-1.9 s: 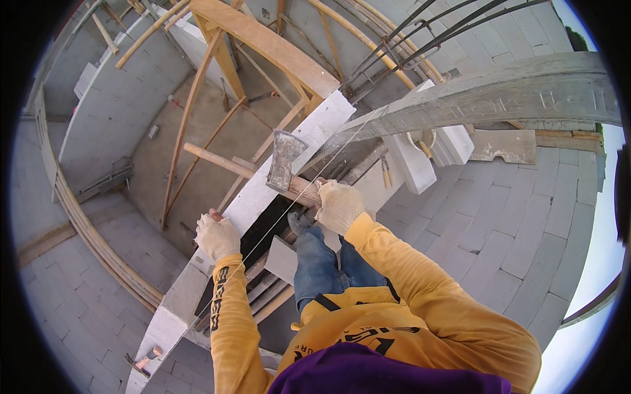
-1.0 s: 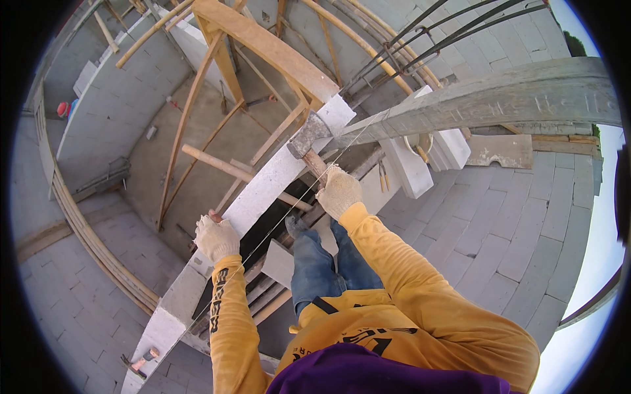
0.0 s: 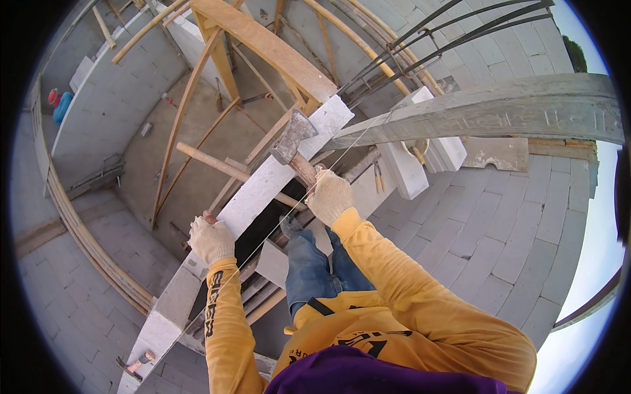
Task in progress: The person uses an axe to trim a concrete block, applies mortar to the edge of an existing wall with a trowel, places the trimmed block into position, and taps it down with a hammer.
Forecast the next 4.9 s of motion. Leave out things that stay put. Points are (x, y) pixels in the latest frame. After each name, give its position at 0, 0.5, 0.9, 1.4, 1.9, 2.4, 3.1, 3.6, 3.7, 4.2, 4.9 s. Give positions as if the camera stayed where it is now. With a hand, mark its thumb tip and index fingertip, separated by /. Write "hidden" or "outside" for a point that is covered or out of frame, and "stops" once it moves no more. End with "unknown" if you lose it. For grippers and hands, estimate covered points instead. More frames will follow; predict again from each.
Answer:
wooden-handled axe: (303, 165) (307, 160) (313, 155) (295, 188) (297, 195) (328, 211) (431, 237) (430, 220) (429, 221) (418, 221) (399, 147)
left hand: (212, 220)/(201, 220) (213, 219)/(204, 219) (215, 220)/(206, 221) (215, 219)/(202, 220) (215, 220)/(201, 219) (212, 220)/(200, 218) (326, 167)/(306, 126) (325, 165)/(319, 118) (324, 163)/(315, 117) (304, 160)/(308, 108) (294, 150)/(278, 122)
right hand: (313, 187)/(321, 175) (312, 186)/(319, 174) (318, 187)/(324, 175) (311, 215)/(314, 198) (318, 212)/(321, 196) (344, 234)/(347, 221) (433, 254)/(436, 250) (432, 235)/(437, 231) (428, 234)/(433, 230) (418, 235)/(421, 232) (404, 149)/(392, 156)

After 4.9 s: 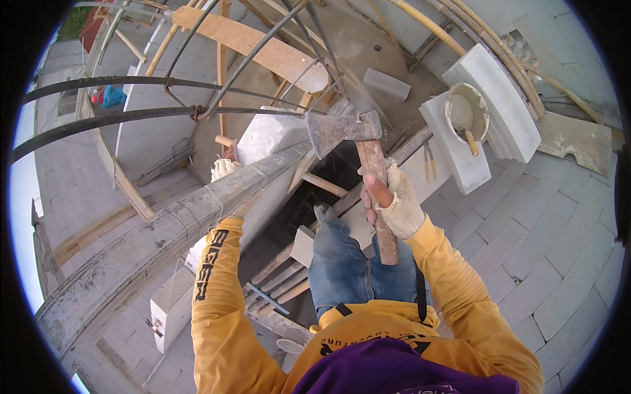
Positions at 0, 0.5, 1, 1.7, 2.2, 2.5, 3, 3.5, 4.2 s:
wooden-handled axe: (370, 165) (355, 163) (365, 156) (350, 145) (321, 133) (346, 130) (326, 126) (339, 173) (325, 159)
right hand: (368, 173)/(365, 177) (350, 172)/(351, 180) (359, 166)/(364, 172) (345, 158)/(361, 161) (321, 146)/(348, 151) (347, 148)/(366, 140) (328, 142)/(352, 135) (371, 183)/(352, 160) (349, 162)/(334, 143)

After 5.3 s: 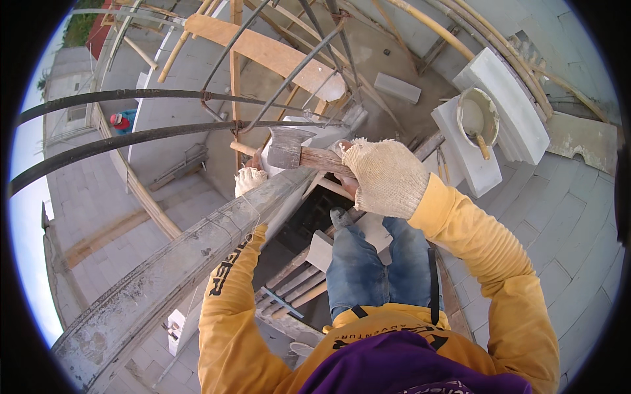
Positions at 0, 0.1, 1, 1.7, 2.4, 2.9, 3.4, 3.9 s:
wooden-handled axe: (323, 161) (372, 182) (436, 239) (274, 212) (268, 196) (275, 173) (265, 183) (271, 172)
left hand: (277, 174)/(256, 149) (278, 169)/(259, 142) (278, 201)/(257, 164) (260, 225)/(232, 210) (264, 230)/(236, 211) stops
right hand: (351, 183)/(348, 156) (390, 207)/(390, 180) (426, 267)/(432, 253) (271, 227)/(285, 213) (261, 205)/(285, 201) (261, 188)/(282, 179) (249, 192)/(278, 181) (254, 185)/(282, 183)

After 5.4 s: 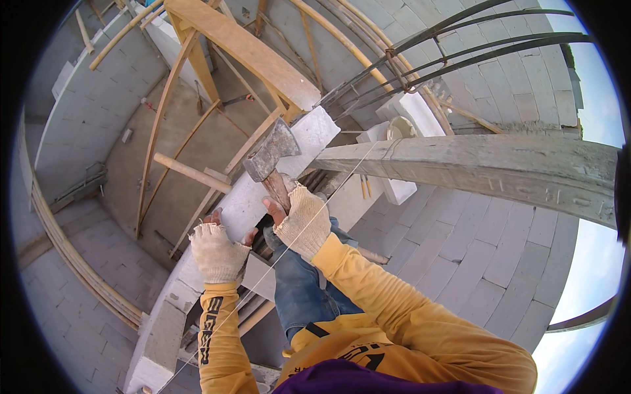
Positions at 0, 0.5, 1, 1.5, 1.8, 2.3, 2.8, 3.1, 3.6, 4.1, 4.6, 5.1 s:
wooden-handled axe: (278, 187) (292, 170) (285, 182) (299, 160) (298, 164) (292, 173) (297, 157) (300, 153) (301, 155) (286, 160) (293, 150) (290, 159)
right hand: (268, 195)/(286, 184) (278, 187)/(295, 179) (273, 191)/(295, 189) (280, 175)/(302, 178) (280, 175)/(302, 177) (278, 179)/(296, 176) (281, 167)/(300, 171) (282, 161)/(301, 168) (284, 154)/(300, 162) (273, 166)/(291, 169) (274, 152)/(294, 162) (275, 155)/(293, 161)

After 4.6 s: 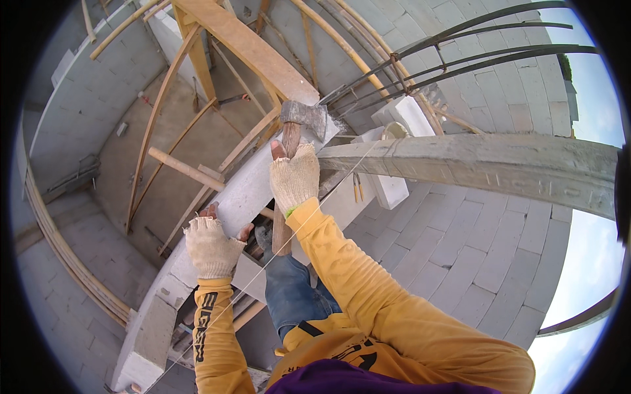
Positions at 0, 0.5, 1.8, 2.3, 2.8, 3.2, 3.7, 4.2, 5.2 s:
wooden-handled axe: (291, 148) (288, 156) (388, 230) (364, 167) (352, 162) (350, 160) (384, 185) (429, 255) (425, 203)
left hand: (246, 229)/(211, 207) (249, 228)/(212, 206) (248, 228)/(210, 204) (245, 232)/(209, 206) (245, 231)/(209, 206) (246, 231)/(208, 207) (245, 231)/(208, 204) (299, 184)/(297, 141) (310, 328)/(306, 335)
right hand: (273, 149)/(291, 159) (273, 151)/(290, 159) (387, 247)/(390, 235) (373, 181)/(373, 169) (364, 176)/(365, 165) (362, 183)/(364, 172) (392, 194)/(396, 186) (434, 264)/(438, 258) (430, 214)/(434, 203)

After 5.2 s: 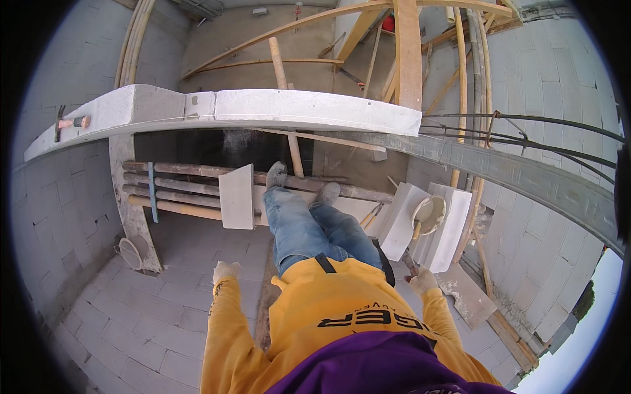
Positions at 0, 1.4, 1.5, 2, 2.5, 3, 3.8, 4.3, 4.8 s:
wooden-handled axe: (411, 266) (270, 120) (266, 120) (237, 141) (348, 228) (363, 297) (376, 229) (380, 214) (380, 214)
left hand: (235, 263)/(226, 265) (220, 285)/(221, 285) (217, 282)/(218, 282) (212, 282)/(214, 281) (193, 236)/(196, 234) (201, 200)/(204, 199) (276, 228)/(249, 221) (278, 233)/(256, 227) (283, 236)/(259, 234)
right hand: (407, 277)/(417, 273) (240, 116)/(254, 123) (237, 118)/(251, 126) (212, 140)/(227, 148) (338, 242)/(353, 246) (360, 306)/(359, 308) (371, 240)/(372, 241) (363, 248)/(366, 247) (437, 215)/(444, 211)

